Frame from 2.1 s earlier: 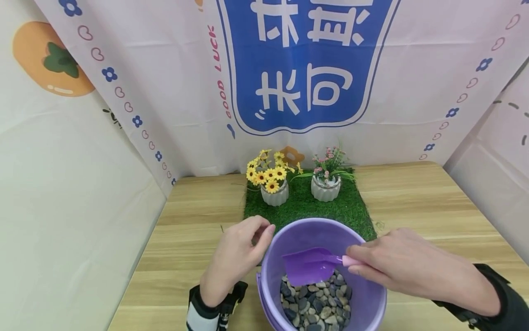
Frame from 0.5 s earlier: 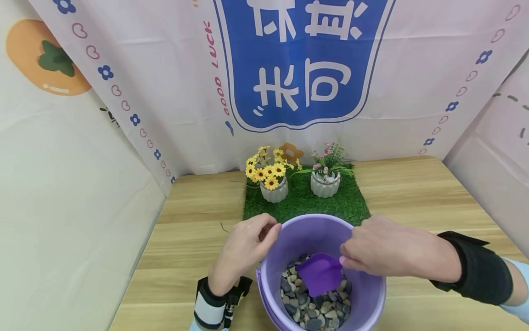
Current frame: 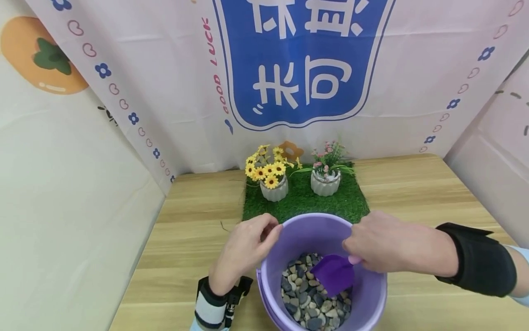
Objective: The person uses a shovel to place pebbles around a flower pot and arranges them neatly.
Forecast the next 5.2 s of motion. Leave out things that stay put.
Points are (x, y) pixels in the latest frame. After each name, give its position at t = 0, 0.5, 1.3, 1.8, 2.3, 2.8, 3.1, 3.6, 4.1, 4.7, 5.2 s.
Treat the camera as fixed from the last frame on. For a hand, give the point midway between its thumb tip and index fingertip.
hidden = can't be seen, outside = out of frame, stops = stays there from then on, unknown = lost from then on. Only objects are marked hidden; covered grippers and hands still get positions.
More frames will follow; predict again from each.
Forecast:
purple shovel with pink handle: (340, 270) (341, 271) (332, 270) (328, 267) (329, 269) (329, 270) (327, 270) (327, 269) (328, 269) (326, 272) (327, 274)
right hand: (347, 259) (348, 258) (342, 260) (335, 251) (334, 255) (331, 253) (327, 252) (328, 251) (329, 253) (327, 258) (326, 259)

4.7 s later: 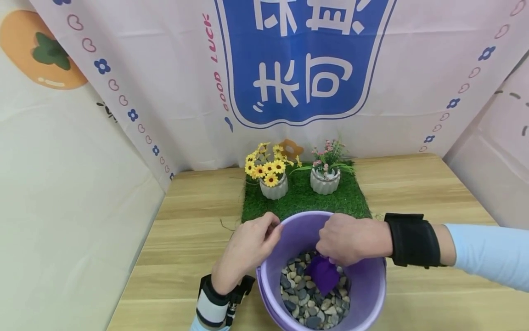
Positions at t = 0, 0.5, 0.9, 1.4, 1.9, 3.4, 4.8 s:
purple shovel with pink handle: (326, 270) (326, 272) (324, 276) (323, 284) (323, 286) (322, 290) (312, 285)
small bunch of gray and tan pebbles: hidden hidden hidden hidden hidden (307, 306) (295, 303)
right hand: (326, 257) (325, 257) (327, 261) (328, 269) (330, 271) (329, 280) (327, 271)

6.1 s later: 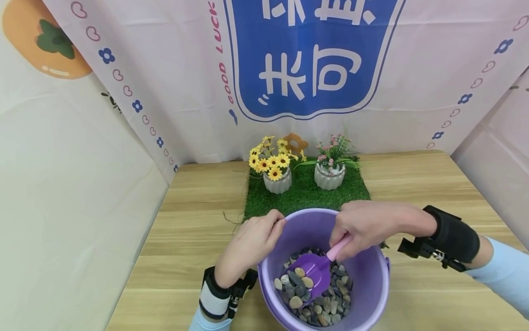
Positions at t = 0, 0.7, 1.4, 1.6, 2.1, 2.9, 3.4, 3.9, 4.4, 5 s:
purple shovel with pink handle: (317, 268) (323, 263) (334, 248) (336, 240) (340, 227) (345, 203) (351, 189) (355, 186) (357, 188) (358, 192)
small bunch of gray and tan pebbles: (296, 287) (301, 281) (307, 261) (308, 249) (311, 234) (316, 205) (324, 189) (328, 184) (333, 186) (336, 190)
right hand: (330, 260) (340, 254) (352, 241) (354, 234) (358, 225) (364, 204) (369, 192) (372, 189) (374, 193) (371, 196)

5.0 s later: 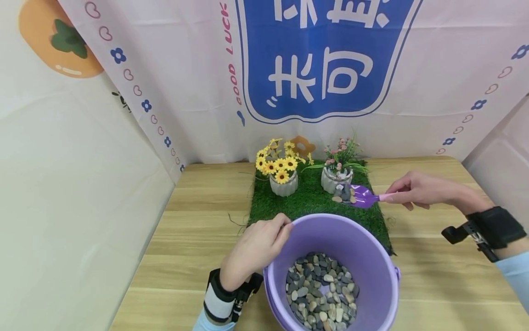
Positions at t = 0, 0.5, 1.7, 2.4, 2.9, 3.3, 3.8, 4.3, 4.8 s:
purple shovel with pink handle: (367, 197) (368, 199) (368, 204) (371, 202) (369, 201) (370, 201) (375, 201) (378, 200) (379, 200)

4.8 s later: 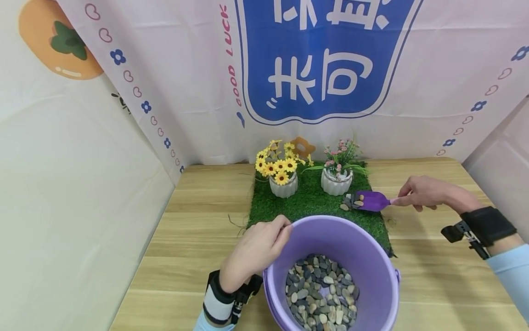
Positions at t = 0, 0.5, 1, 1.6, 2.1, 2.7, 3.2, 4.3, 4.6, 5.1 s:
purple shovel with pink handle: (379, 201) (388, 204) (397, 202) (400, 196) (397, 190) (391, 201) (377, 229) (364, 250) (362, 256) (348, 268)
right hand: (387, 206) (397, 208) (408, 206) (416, 200) (420, 194) (416, 204) (410, 227) (381, 243) (376, 248) (360, 259)

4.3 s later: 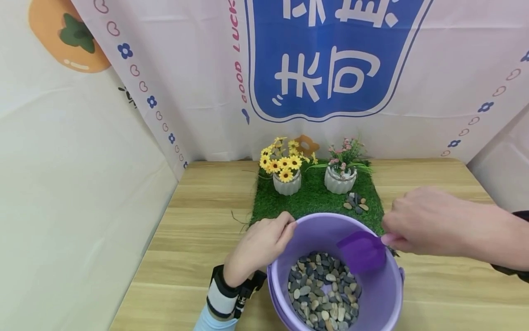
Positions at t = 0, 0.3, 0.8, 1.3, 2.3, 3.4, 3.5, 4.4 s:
purple shovel with pink handle: (369, 248) (367, 254) (353, 265) (341, 266) (337, 273) (336, 274) (335, 274) (326, 281)
right hand: (386, 241) (381, 246) (365, 257) (349, 256) (341, 261) (339, 261) (339, 262) (336, 268)

